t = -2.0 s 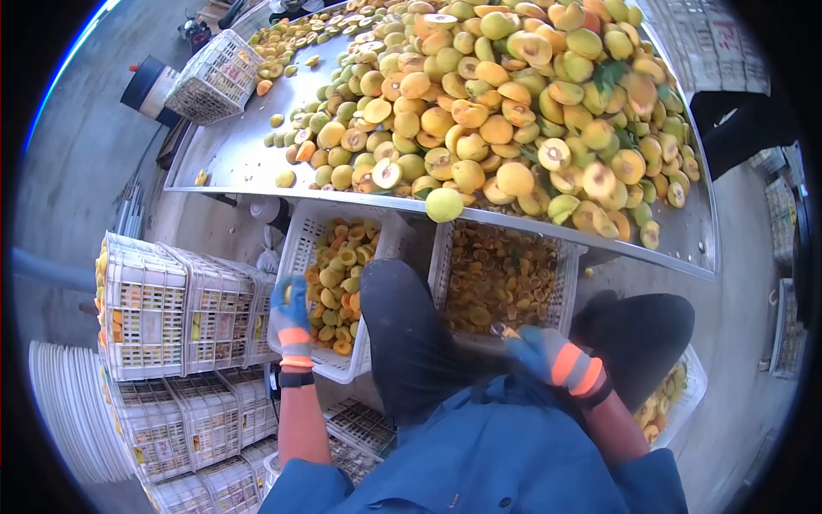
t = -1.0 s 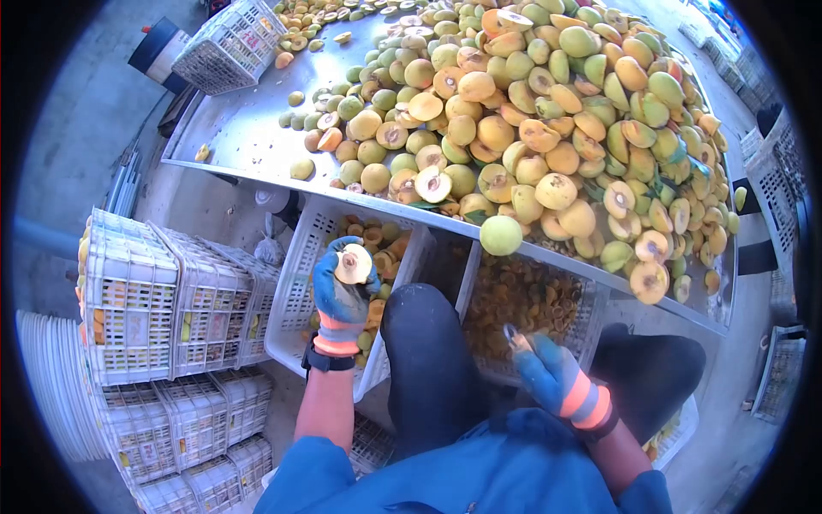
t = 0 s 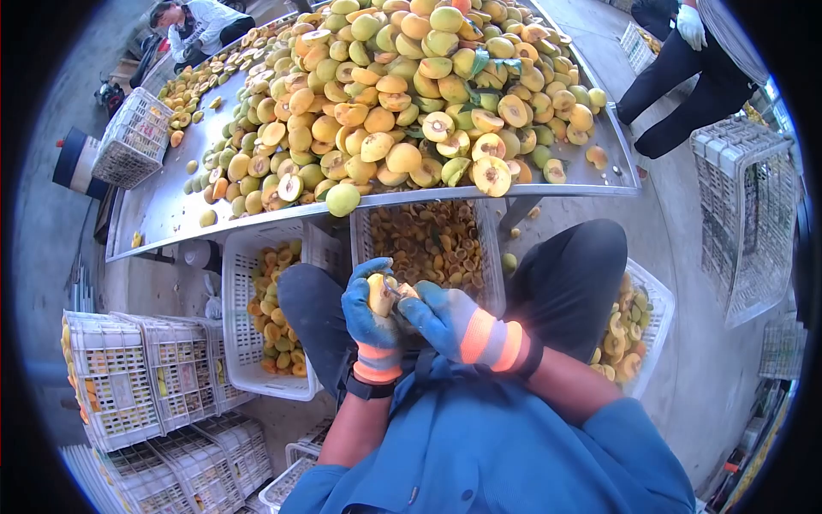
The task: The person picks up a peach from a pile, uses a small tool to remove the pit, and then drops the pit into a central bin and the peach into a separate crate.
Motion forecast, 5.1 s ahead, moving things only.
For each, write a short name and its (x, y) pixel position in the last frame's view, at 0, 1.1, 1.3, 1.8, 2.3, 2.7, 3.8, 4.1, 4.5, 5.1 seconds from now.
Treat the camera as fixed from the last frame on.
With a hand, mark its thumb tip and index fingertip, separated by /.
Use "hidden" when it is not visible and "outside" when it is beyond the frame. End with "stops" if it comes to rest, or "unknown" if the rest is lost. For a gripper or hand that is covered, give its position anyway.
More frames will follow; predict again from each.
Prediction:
small metal pitting tool: (402, 290) (405, 302) (403, 302) (406, 308) (411, 308) (411, 311) (419, 312) (424, 313) (431, 312) (413, 319)
pale yellow peach half: (381, 294) (384, 297) (385, 304) (389, 304) (393, 304) (397, 303) (410, 298) (416, 298) (423, 296) (387, 287)
left hand: (390, 283)/(380, 276) (365, 276)/(387, 277) (397, 289)/(390, 285) (385, 284)/(395, 288) (369, 281)/(403, 288) (369, 277)/(397, 286) (381, 273)/(411, 288) (395, 269)/(417, 290) (404, 266)/(424, 287) (362, 252)/(387, 272)
right hand: (408, 309)/(408, 308) (411, 317)/(400, 298) (411, 320)/(394, 298) (413, 330)/(404, 317) (410, 315)/(402, 317) (411, 314)/(405, 331) (420, 309)/(433, 336) (428, 310)/(442, 335) (433, 306)/(447, 331) (419, 309)/(438, 340)

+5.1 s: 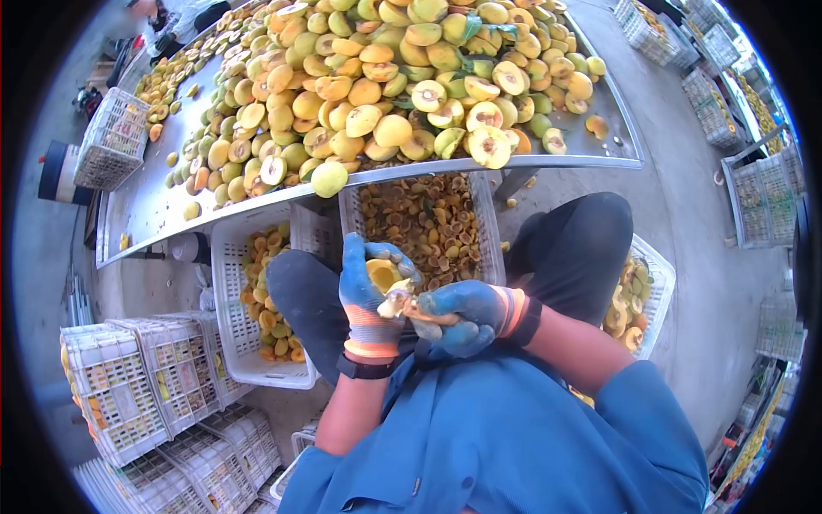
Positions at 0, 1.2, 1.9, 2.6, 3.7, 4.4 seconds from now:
small metal pitting tool: (414, 310) (426, 241) (410, 249) (405, 260) (407, 270) (413, 289)
green peach half: (329, 179) (312, 172) (384, 244) (387, 253) (395, 261) (404, 271)
left hand: (353, 238)/(383, 258) (309, 164)/(311, 149) (357, 246)/(381, 215) (362, 245)/(393, 234) (388, 254)/(396, 247) (375, 253)/(411, 257)
right hand: (420, 299)/(442, 331) (432, 263)/(431, 264) (417, 273)/(408, 250) (408, 285)/(402, 269) (412, 292)/(409, 296) (414, 290)/(432, 321)

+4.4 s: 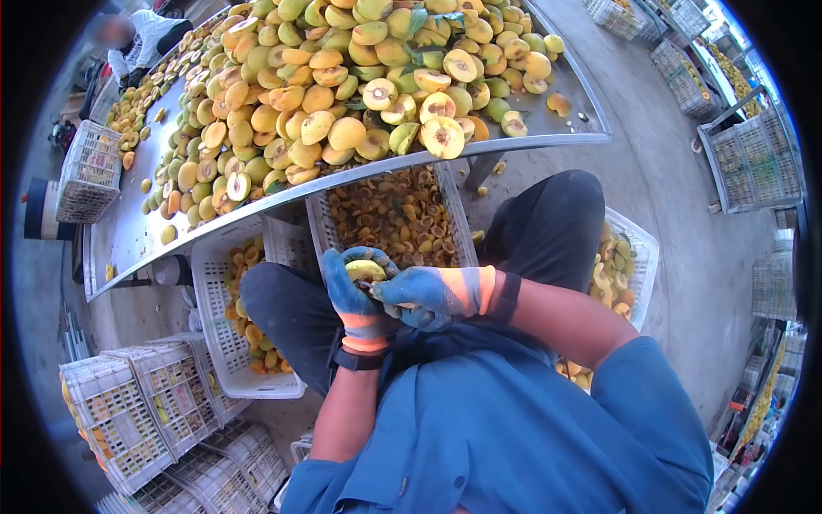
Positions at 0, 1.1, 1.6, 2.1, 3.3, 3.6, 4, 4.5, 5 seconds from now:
small metal pitting tool: (374, 289) (487, 202) (425, 192) (388, 240) (411, 269) (404, 251) (411, 244) (411, 273) (418, 215)
large yellow peach half: (442, 137) (451, 133) (373, 192) (367, 241) (405, 245) (375, 237) (339, 254) hidden hidden
left hand: (332, 257)/(370, 258) (456, 144)/(433, 111) (371, 191)/(375, 171) (341, 230)/(359, 211) (363, 230)/(401, 223) (361, 226)/(375, 212) (337, 250)/(328, 227) (311, 180)/(292, 157) (347, 133)/(329, 112)
right hand: (375, 290)/(397, 319) (485, 218)/(475, 228) (436, 220)/(424, 210) (399, 270)/(385, 248) (413, 261)/(425, 295) (418, 253)/(420, 286) (414, 260)/(432, 253) (410, 280)/(425, 276) (423, 236)/(426, 239)

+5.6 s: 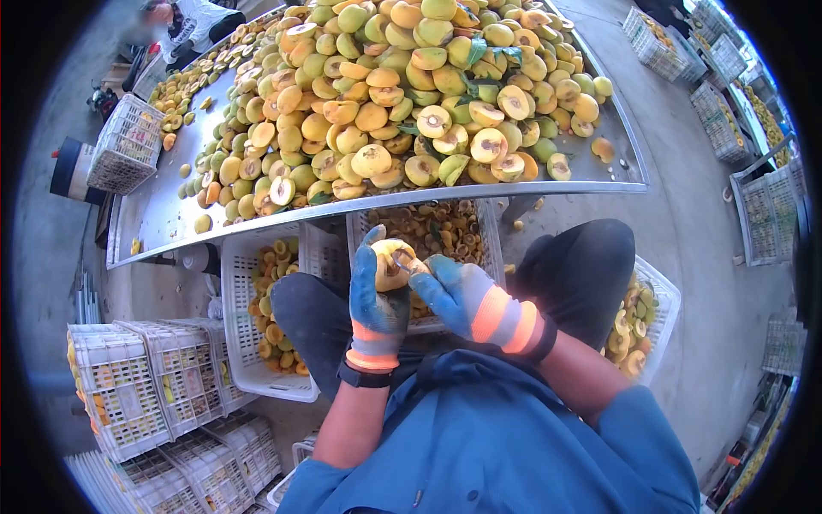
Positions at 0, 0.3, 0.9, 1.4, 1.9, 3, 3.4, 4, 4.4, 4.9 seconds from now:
small metal pitting tool: (412, 265) (412, 276) (409, 283) (415, 297) (420, 301) (428, 320) (433, 317) (431, 316) (418, 287) (451, 268)
orange-yellow peach half: (392, 263) (396, 277) (398, 280) (401, 291) (407, 289) (425, 298) (431, 297) (403, 289) (226, 311) hidden
left hand: (358, 253)/(383, 230) (412, 275)/(393, 256) (388, 275)/(392, 263) (381, 267)/(401, 267) (377, 273)/(401, 273) (429, 286)/(424, 280) (413, 278)/(428, 273) (409, 280)/(408, 267) (232, 297)/(212, 297) (384, 161)/(372, 133)
right hand: (424, 294)/(414, 278) (418, 293)/(406, 286) (417, 306)/(406, 303) (418, 314)/(413, 316) (420, 321)/(422, 320) (427, 317)/(443, 340) (435, 319)/(447, 344) (442, 316)/(450, 346) (425, 303)/(426, 303) (456, 286)/(455, 286)

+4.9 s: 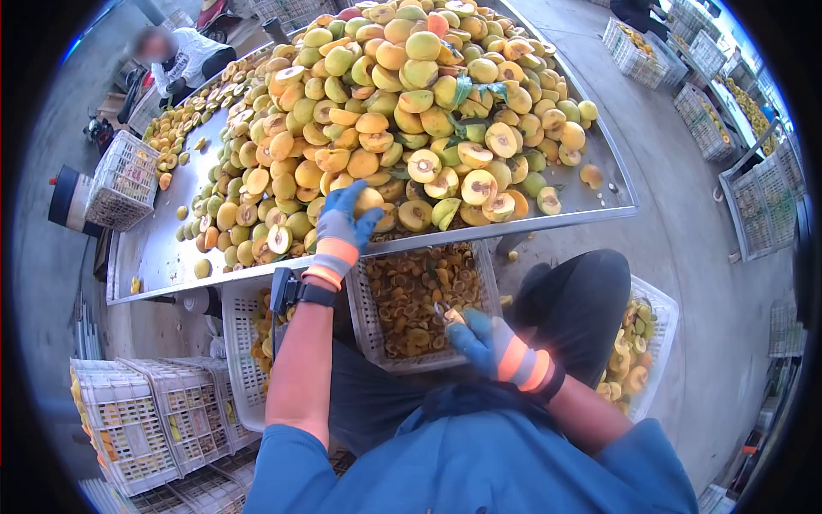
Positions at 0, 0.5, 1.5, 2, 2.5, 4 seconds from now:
small metal pitting tool: (448, 315) (394, 309) (408, 339) (413, 343) (415, 357) (425, 357)
speckled yellow peach half: (367, 202) (366, 306) (389, 335) (397, 338) (400, 350) (414, 344)
left hand: (377, 211)/(364, 183) (335, 306)/(364, 283) (366, 328)/(391, 312) (416, 341)/(403, 320) (406, 340)/(403, 328) (388, 333)/(412, 329)
right hand: (454, 332)/(453, 331) (403, 332)/(401, 327) (416, 356)/(426, 354) (427, 367)/(419, 359) (425, 380)/(417, 373) (423, 364)/(434, 389)

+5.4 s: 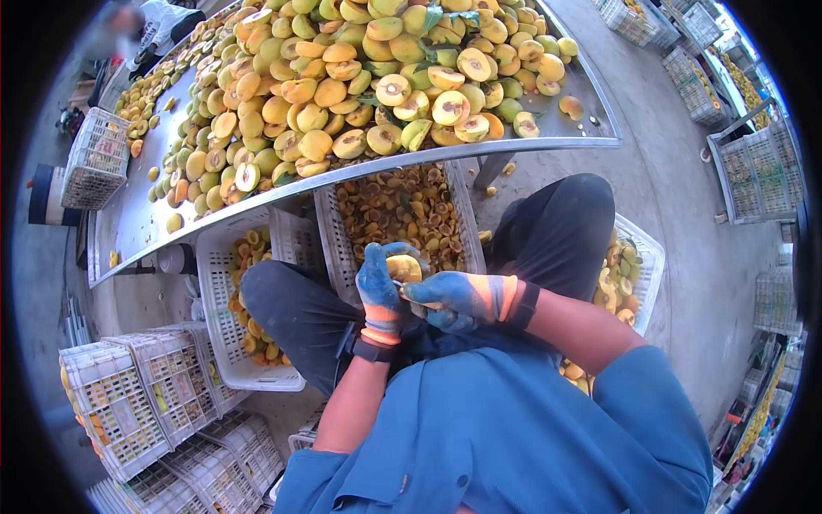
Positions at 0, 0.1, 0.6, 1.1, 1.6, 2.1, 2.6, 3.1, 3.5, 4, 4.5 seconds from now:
small metal pitting tool: (406, 290) (409, 288) (407, 254) (420, 254) (433, 207) (384, 225) (380, 250) (389, 261) (388, 274) (398, 287) (413, 270)
speckled yellow peach half: (402, 269) (402, 265) (225, 309) hidden hidden hidden hidden hidden hidden hidden hidden
yellow-green peach half: (313, 166) (313, 166) (313, 166) (313, 166) (374, 136) (352, 223) (369, 246) (380, 254) (379, 262) (391, 261) (237, 293)
left hand: (373, 249)/(409, 251) (365, 242)/(409, 245) (237, 297)/(216, 287) (368, 163)/(350, 141) (382, 143)/(365, 120) (331, 219)/(344, 204) (363, 239)/(365, 224) (380, 238)/(388, 234) (346, 244)/(381, 244) (354, 241)/(393, 246) (238, 274)/(220, 269)
right hand: (406, 287)/(423, 313) (411, 282)/(426, 311) (418, 271)/(420, 268) (418, 267)/(425, 264) (436, 226)/(434, 231) (392, 243)/(386, 238) (386, 270)/(386, 267) (395, 281)/(397, 282) (401, 297)/(392, 292) (398, 275)/(411, 304) (413, 277)/(430, 281)

